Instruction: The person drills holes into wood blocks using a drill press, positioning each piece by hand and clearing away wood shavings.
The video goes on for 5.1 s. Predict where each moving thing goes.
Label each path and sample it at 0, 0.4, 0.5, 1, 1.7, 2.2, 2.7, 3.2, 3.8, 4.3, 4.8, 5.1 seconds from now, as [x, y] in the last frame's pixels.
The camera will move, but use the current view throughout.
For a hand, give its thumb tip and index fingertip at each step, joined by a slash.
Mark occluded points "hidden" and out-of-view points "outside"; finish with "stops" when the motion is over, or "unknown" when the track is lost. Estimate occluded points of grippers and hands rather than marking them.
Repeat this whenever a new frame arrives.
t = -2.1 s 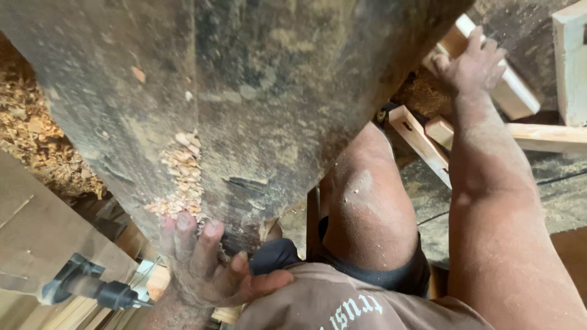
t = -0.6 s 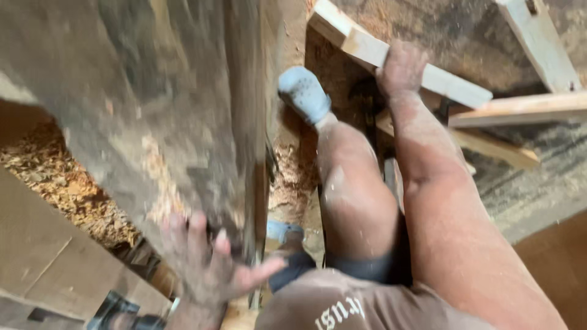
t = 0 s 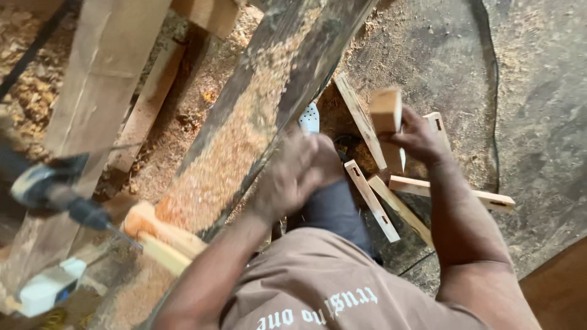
long pale wooden block with pencil marks: [389, 128] [397, 170] [382, 181] outside [226, 236] [206, 240] [207, 244] [205, 241] [206, 240] [204, 240] [190, 244] [199, 244]
left hand: [317, 179]/[310, 142] [231, 317]/[236, 300] [227, 327]/[220, 307] outside [213, 274]/[186, 284] [189, 287]/[170, 272] [193, 278]/[174, 269] [191, 278]/[173, 269] [188, 276]/[170, 267] [186, 278]/[164, 269] [176, 276]/[157, 264] [186, 276]/[159, 270]
right hand: [378, 137]/[385, 110] [421, 126]/[377, 125] [402, 142]/[356, 142] [287, 295]/[271, 266] [254, 257]/[231, 234] [256, 249]/[230, 235] [256, 259]/[229, 234] [254, 259]/[231, 230] [253, 252]/[236, 225] [255, 248]/[243, 230] [236, 246]/[218, 229] [243, 244]/[224, 234]

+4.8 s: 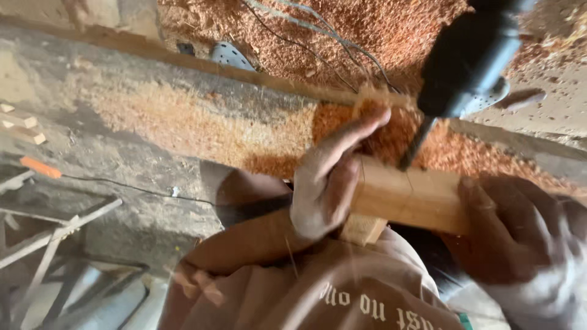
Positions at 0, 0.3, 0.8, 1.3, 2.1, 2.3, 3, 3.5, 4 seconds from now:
long pale wooden block with pencil marks: [486, 207] [489, 219] [483, 209] [482, 202] [481, 197] [483, 196] [474, 191] stops
left hand: [352, 160]/[362, 123] [354, 171]/[353, 133] [350, 163]/[350, 126] [348, 157]/[347, 114] [347, 155]/[338, 104] [347, 148]/[340, 101] [347, 157]/[334, 107] [353, 143]/[343, 92] [353, 150]/[352, 101]
right hand: [444, 217]/[466, 190] [449, 222]/[462, 200] [457, 213]/[472, 188] [453, 216]/[468, 195] [440, 212]/[477, 183] [434, 209]/[474, 178] [438, 207]/[452, 174] [446, 209]/[460, 174] [442, 212]/[462, 185]

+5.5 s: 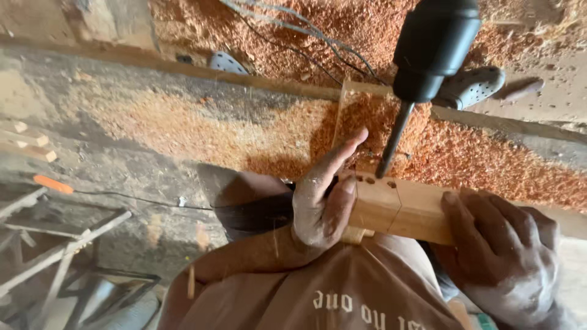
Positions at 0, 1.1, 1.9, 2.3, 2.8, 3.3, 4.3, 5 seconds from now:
long pale wooden block with pencil marks: [477, 218] [440, 201] [446, 215] [437, 211] [438, 213] [435, 210] [440, 204] [431, 225]
left hand: [342, 178]/[346, 145] [329, 168]/[320, 124] [324, 181]/[319, 146] [329, 180]/[324, 138] [331, 176]/[331, 139] [324, 173]/[326, 133] [324, 164]/[331, 122] [333, 146]/[321, 86]
right hand: [435, 226]/[451, 195] [398, 219]/[428, 188] [438, 219]/[455, 195] [444, 230]/[468, 203] [445, 235]/[468, 204] [446, 235]/[467, 206] [435, 236]/[466, 205] [412, 242]/[439, 217]

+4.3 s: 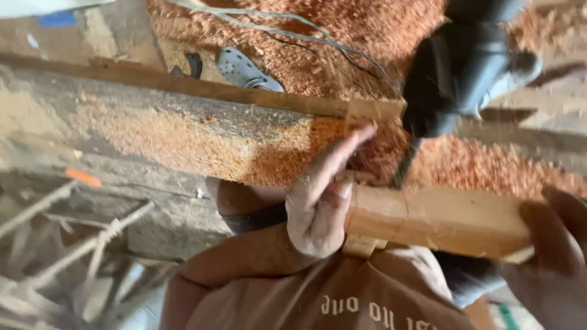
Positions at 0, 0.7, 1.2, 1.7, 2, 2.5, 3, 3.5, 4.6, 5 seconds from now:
long pale wooden block with pencil marks: [482, 225] [470, 248] [465, 247] [494, 226] [511, 223] [514, 218] [512, 228] [504, 219] [501, 207] [504, 217]
left hand: [341, 188]/[348, 139] [350, 174]/[334, 99] [338, 195]/[317, 100] [340, 190]/[319, 116] [367, 183]/[347, 121] [370, 172]/[365, 126] [371, 171]/[367, 126] [367, 166]/[361, 123] [364, 164]/[357, 112] [366, 160]/[363, 118]
right hand: [473, 249]/[511, 218] [444, 252]/[477, 227] [435, 251]/[480, 227] [454, 231]/[509, 211] [472, 225]/[518, 194] [486, 224]/[538, 184] [483, 226]/[519, 193] [480, 221]/[512, 190] [473, 219]/[505, 187] [482, 214]/[513, 188]

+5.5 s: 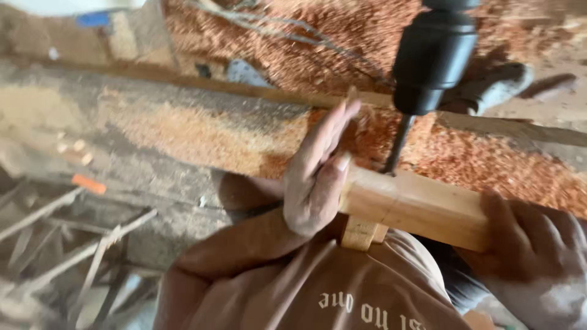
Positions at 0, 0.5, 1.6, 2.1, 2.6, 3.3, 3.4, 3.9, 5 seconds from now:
long pale wooden block with pencil marks: [468, 218] [478, 205] [498, 224] [485, 224] [524, 264] [391, 204] [377, 199] [356, 198] [340, 188]
left hand: [343, 157]/[336, 108] [326, 184]/[321, 111] [315, 170]/[294, 107] [314, 179]/[279, 115] [339, 204]/[333, 162] [310, 226]/[298, 179] [315, 209]/[311, 173] [291, 201]/[291, 175] [306, 197]/[303, 161]
right hand: [452, 238]/[481, 211] [450, 222]/[487, 194] [462, 232]/[479, 185] [457, 243]/[486, 179] [460, 236]/[491, 202] [476, 229]/[492, 198] [470, 226]/[486, 205] [483, 229]/[491, 199] [431, 212]/[470, 194]

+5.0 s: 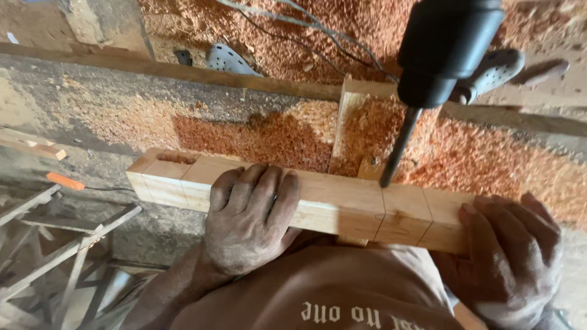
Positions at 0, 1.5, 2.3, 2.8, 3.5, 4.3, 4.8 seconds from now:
long pale wooden block with pencil marks: [330, 204] [323, 198] [324, 192] [318, 194] [313, 196] [305, 194] [302, 189]
left hand: [293, 212]/[290, 176] [285, 201]/[288, 168] [284, 187]/[288, 157] [279, 198]/[275, 165] [288, 200]/[277, 166] [270, 187]/[276, 164] [271, 190]/[278, 155]
right hand: [423, 226]/[464, 210] [423, 236]/[469, 204] [430, 216]/[466, 190] [430, 226]/[465, 210] [419, 219]/[458, 206] [427, 219]/[460, 208] [429, 217]/[463, 205]

